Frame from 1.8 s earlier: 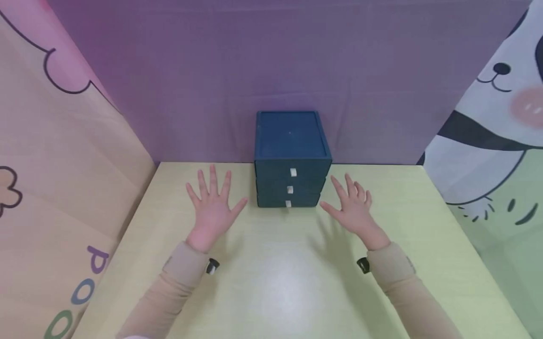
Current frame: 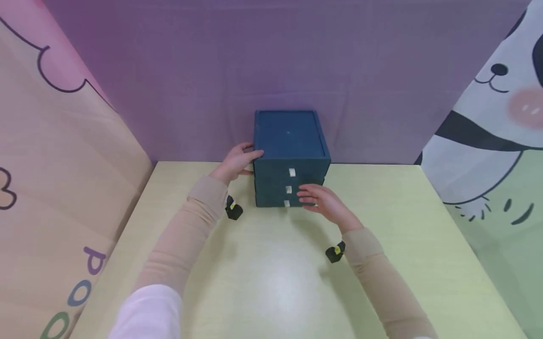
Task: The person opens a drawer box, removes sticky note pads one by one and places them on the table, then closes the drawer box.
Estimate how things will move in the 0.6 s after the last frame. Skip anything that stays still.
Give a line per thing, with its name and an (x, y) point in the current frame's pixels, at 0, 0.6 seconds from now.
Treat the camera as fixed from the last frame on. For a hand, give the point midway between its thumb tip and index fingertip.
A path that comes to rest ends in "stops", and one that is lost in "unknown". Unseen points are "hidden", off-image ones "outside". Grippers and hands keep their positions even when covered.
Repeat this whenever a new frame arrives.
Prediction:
right hand: (304, 187) (289, 179)

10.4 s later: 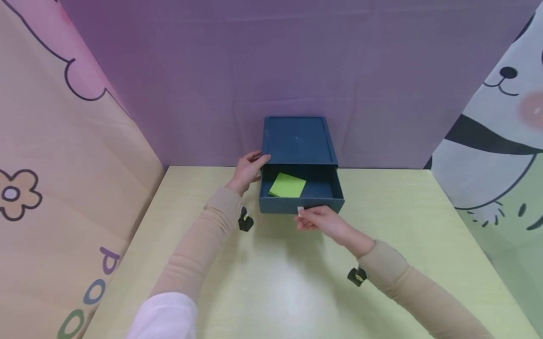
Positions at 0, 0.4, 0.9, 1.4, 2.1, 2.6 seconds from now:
right hand: (298, 217) (299, 219) (299, 220) (300, 223) (300, 227) (299, 230)

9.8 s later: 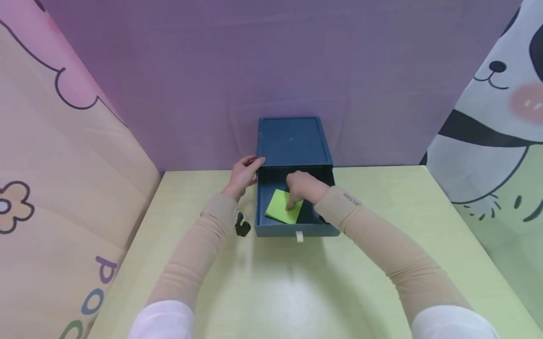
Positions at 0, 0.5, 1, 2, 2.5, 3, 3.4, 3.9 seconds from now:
lime green sticky note pad: (284, 206) (284, 205) (284, 204) (282, 203) (281, 201) (281, 198) (282, 198) (283, 188)
right hand: (289, 200) (290, 202) (297, 202) (294, 197) (289, 192) (289, 188) (286, 185) (290, 176)

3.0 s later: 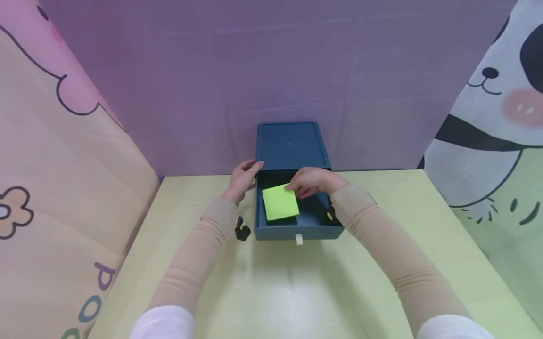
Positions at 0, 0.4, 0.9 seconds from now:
right hand: (287, 191) (285, 188) (289, 180)

